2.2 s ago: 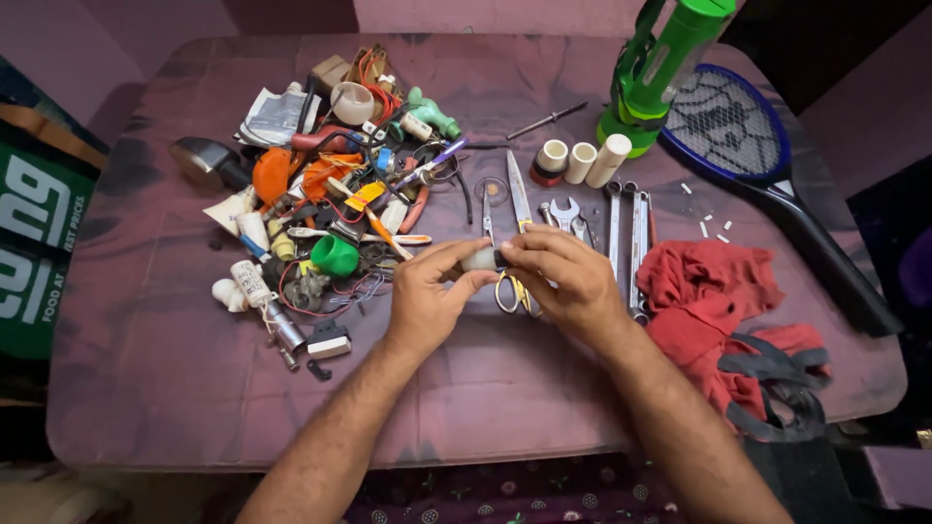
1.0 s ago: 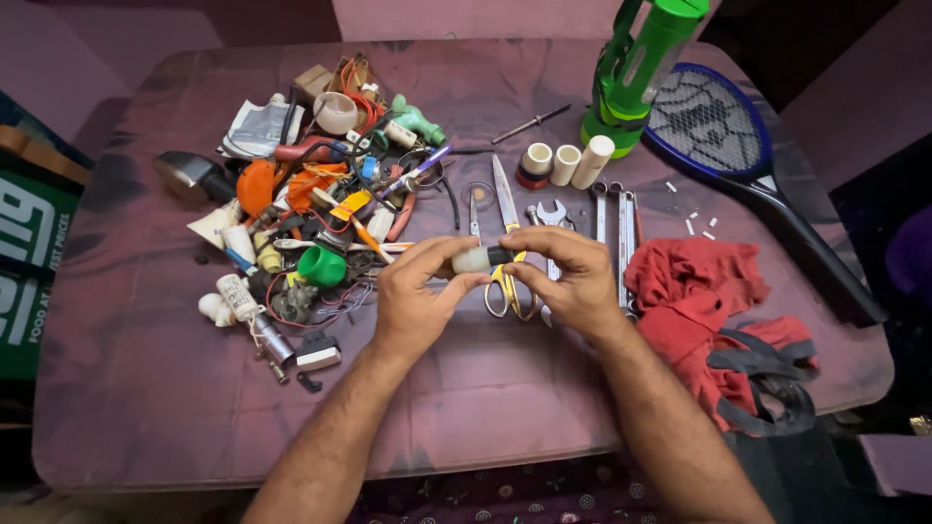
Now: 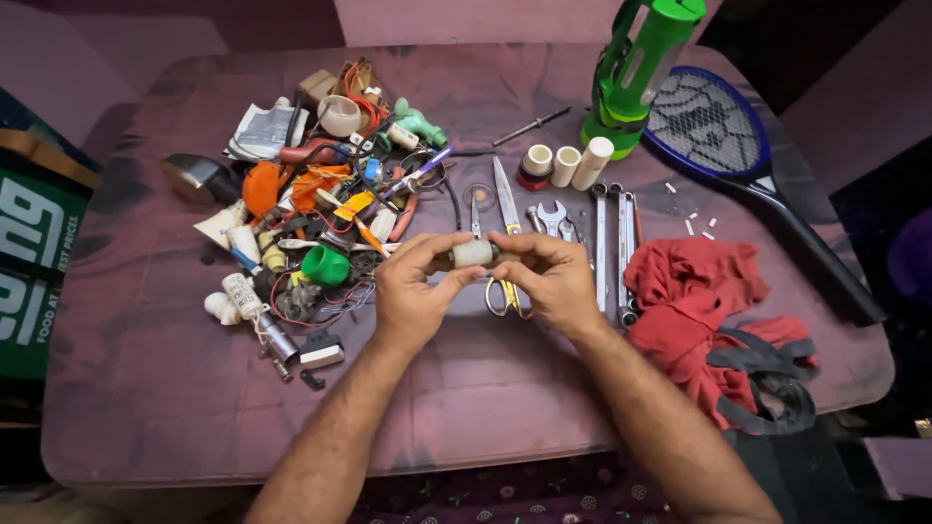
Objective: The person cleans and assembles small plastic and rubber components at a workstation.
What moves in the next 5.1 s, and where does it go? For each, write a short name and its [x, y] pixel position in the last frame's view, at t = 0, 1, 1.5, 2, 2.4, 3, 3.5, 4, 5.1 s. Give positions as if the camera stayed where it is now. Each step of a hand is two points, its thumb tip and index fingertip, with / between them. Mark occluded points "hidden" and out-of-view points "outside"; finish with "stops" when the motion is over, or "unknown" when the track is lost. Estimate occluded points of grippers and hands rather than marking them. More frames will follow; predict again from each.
small whitish plastic cylinder with black end: [473, 253] [435, 235] [454, 238] [446, 235] [451, 246] [474, 246] [550, 196] [644, 150] [616, 164]
left hand: [483, 271]/[470, 239] [441, 245]/[432, 225] [461, 252]/[451, 225] [456, 249]/[447, 221] [463, 259]/[454, 227] [473, 264]/[469, 236] [475, 261]/[467, 232] [464, 250]/[462, 241] [464, 251]/[462, 245]
right hand: [500, 266]/[496, 238] outside unknown

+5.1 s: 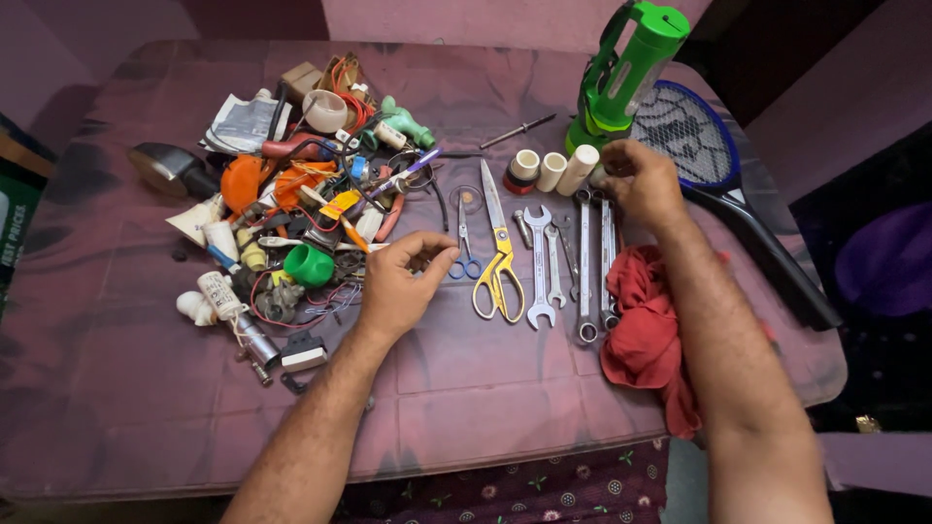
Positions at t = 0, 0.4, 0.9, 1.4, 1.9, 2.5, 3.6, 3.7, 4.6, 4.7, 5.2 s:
left hand: [453, 253]/[451, 247] [453, 252]/[451, 246] [451, 251]/[451, 245] [451, 248]/[448, 242] [445, 242]/[443, 233] [423, 237]/[421, 227] [423, 239]/[430, 232] [429, 242]/[436, 235] [453, 268]/[451, 251] [447, 274]/[450, 251] [305, 248]/[290, 231]
right hand: [599, 182]/[604, 154] [598, 180]/[606, 155] [597, 181]/[607, 157] [599, 181]/[604, 156] [659, 144]/[660, 137] [783, 438]/[794, 435] [508, 240]/[499, 219] [540, 206]/[533, 182] [472, 244]/[468, 234] [467, 254]/[464, 243] [475, 258]/[478, 249]

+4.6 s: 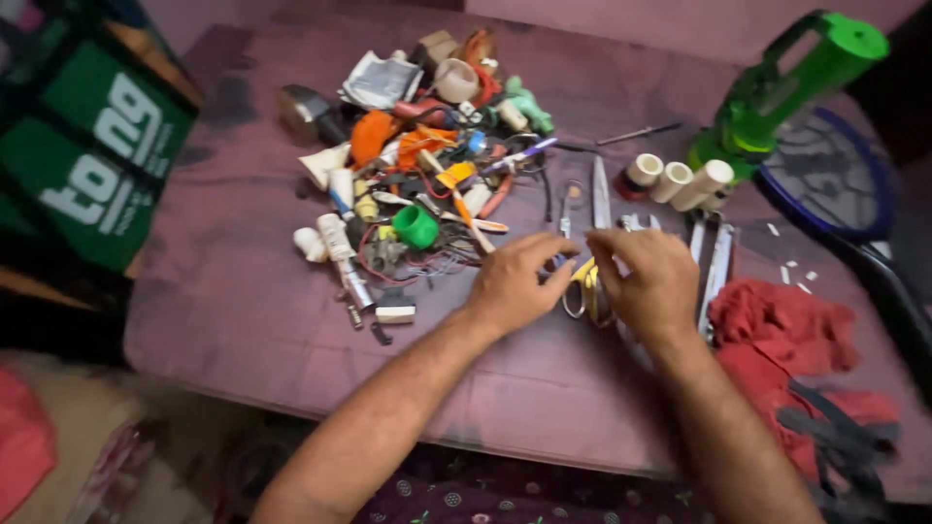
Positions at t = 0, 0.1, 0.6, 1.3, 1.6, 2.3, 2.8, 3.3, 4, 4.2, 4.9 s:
small whitish plastic cylinder with black end: [717, 198] [717, 198] [717, 198] [717, 198] [717, 198] [717, 198] [717, 198] [771, 179] [664, 209] stops
green plastic cap: [415, 226] [415, 226] [415, 226] [426, 227] [412, 208] [587, 223] [624, 248] [616, 248] [602, 239] [602, 240] [606, 247]
left hand: [568, 264]/[570, 247] [561, 269]/[570, 246] [441, 212]/[432, 193] [444, 245]/[422, 230] [435, 227]/[413, 216] [593, 210]/[592, 201] [642, 268]/[637, 217] [639, 271]/[630, 221] [629, 257]/[614, 202] [630, 260]/[615, 204] [636, 266]/[623, 212]
right hand: [595, 244]/[594, 234] [586, 253]/[586, 242] [593, 260]/[598, 251] [580, 289]/[583, 277] [582, 286]/[586, 274] [641, 244]/[649, 221] [738, 210]/[762, 182] [792, 178]/[793, 165] [680, 214]/[670, 173] [683, 216]/[677, 174] [691, 211]/[683, 183]

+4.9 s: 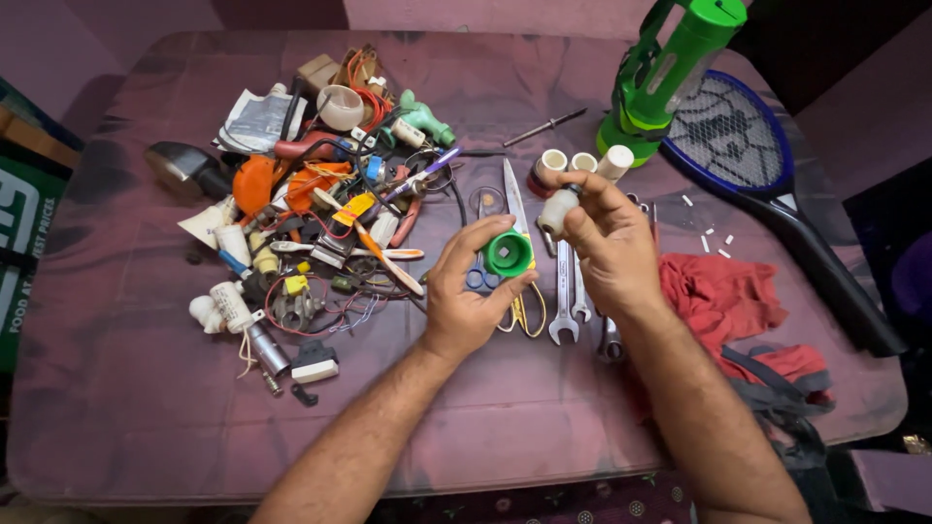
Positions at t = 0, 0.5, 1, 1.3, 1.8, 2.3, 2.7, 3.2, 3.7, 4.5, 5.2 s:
small whitish plastic cylinder with black end: [558, 211] [560, 208] [565, 237] hidden hidden hidden [550, 281] stops
green plastic cap: [508, 255] [497, 246] [482, 233] [488, 235] [484, 236] [488, 239] [445, 205] [453, 208] [459, 212] [496, 232] [510, 239]
thin dark metal rod: [415, 303] [415, 303] [415, 303] [415, 303] [415, 303] [415, 303] [444, 283] [483, 255] [529, 223] [533, 219] [532, 233]
left hand: [533, 273]/[505, 223] [527, 266]/[497, 218] [508, 252]/[481, 202] [508, 251]/[478, 207] [507, 252]/[479, 209] [513, 257]/[482, 211] [476, 225]/[433, 176] [480, 229]/[445, 180] [485, 232]/[456, 181] [518, 257]/[501, 204] [525, 265]/[510, 214]
right hand: [572, 209]/[563, 178] [571, 204]/[571, 177] [571, 208]/[558, 190] [509, 258]/[523, 239] [516, 300]/[529, 268] [514, 293]/[529, 265] [435, 342]/[428, 324] [439, 319]/[436, 304] [557, 214]/[550, 217] [550, 227]/[549, 213] [567, 248]/[545, 228]

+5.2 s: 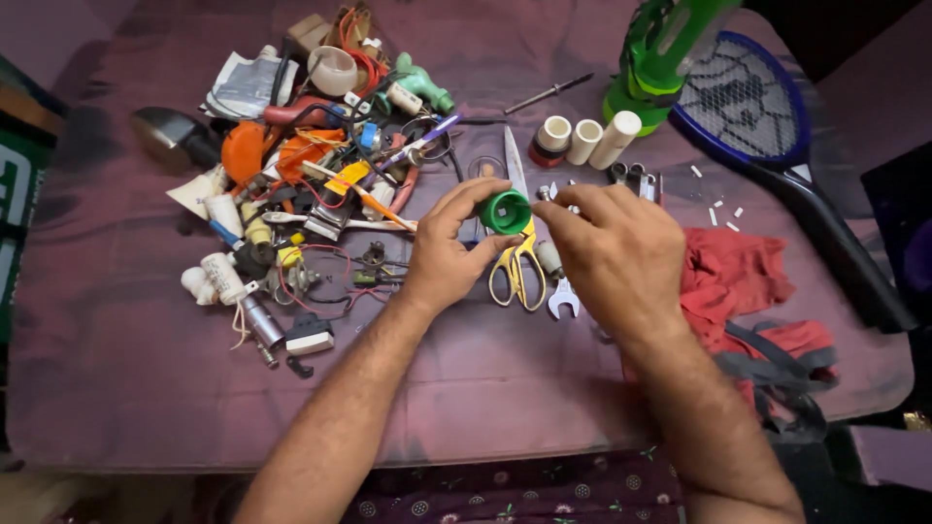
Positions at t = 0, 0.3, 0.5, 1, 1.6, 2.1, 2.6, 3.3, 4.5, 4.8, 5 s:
green plastic cap: [505, 213] [509, 213] [507, 211] [508, 212] [513, 214] [512, 214] [497, 234] [486, 230] [483, 234] [487, 248] [491, 250]
thin dark metal rod: [527, 207] [529, 207] [523, 207] [529, 207] [535, 205] [545, 206] hidden hidden [517, 237] [517, 256] [517, 258]
left hand: [520, 240]/[506, 187] [520, 240]/[508, 187] [518, 237]/[506, 183] [518, 238]/[506, 183] [518, 239]/[510, 186] [517, 236]/[513, 190] [519, 234]/[508, 214] [518, 230]/[499, 208] [508, 249]/[492, 206] [517, 249]/[507, 225] [523, 247]/[512, 229]
right hand: [563, 222]/[540, 201] [555, 239]/[537, 205] [550, 229]/[533, 205] [549, 233]/[536, 207] [553, 227]/[542, 206] [545, 217]/[548, 204] [506, 229]/[534, 226] [507, 229]/[524, 227] [546, 254]/[544, 239] [538, 278]/[533, 261] [534, 284]/[529, 267]

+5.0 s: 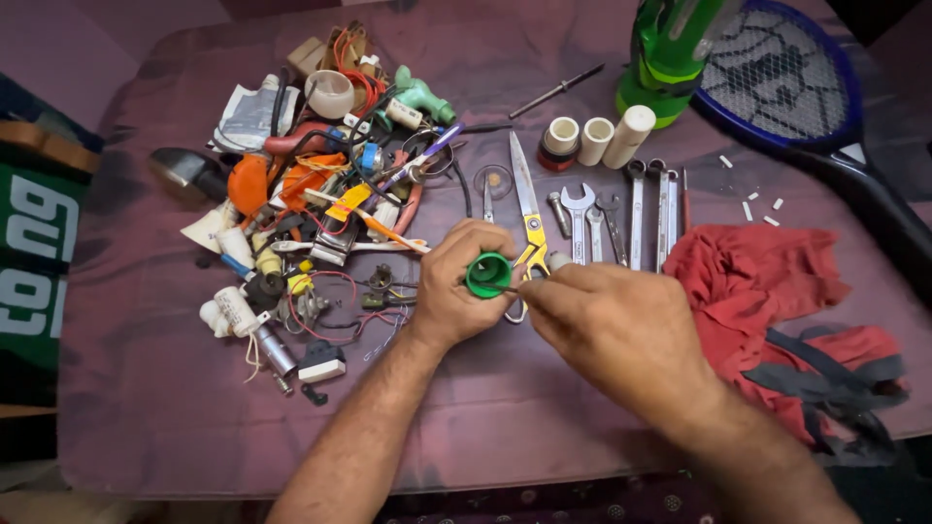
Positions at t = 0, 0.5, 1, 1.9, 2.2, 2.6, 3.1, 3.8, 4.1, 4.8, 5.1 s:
green plastic cap: [488, 275] [489, 280] [489, 281] [465, 274] [477, 272] [496, 274] [445, 259] [525, 189] [519, 195] [516, 200] [502, 216]
thin dark metal rod: [504, 290] [507, 292] [503, 289] [490, 277] [530, 205] hidden hidden [549, 151] [543, 146] [540, 158] hidden
left hand: [522, 269]/[507, 252] [527, 270]/[508, 261] [527, 271]/[508, 264] [507, 256]/[480, 250] [512, 267]/[486, 246] [530, 297]/[500, 243] [417, 219]/[469, 205] [394, 226]/[453, 195] [401, 214]/[456, 207] [396, 203]/[423, 198] [500, 251]/[474, 194]
right hand: [530, 311]/[524, 293] [538, 311]/[535, 300] [536, 316]/[519, 292] [515, 300]/[518, 283] [561, 231]/[569, 222] [521, 229]/[502, 250] [463, 281]/[438, 229] [563, 183]/[539, 197] [555, 186]/[527, 188] [549, 190]/[523, 187] [533, 201]/[511, 216]

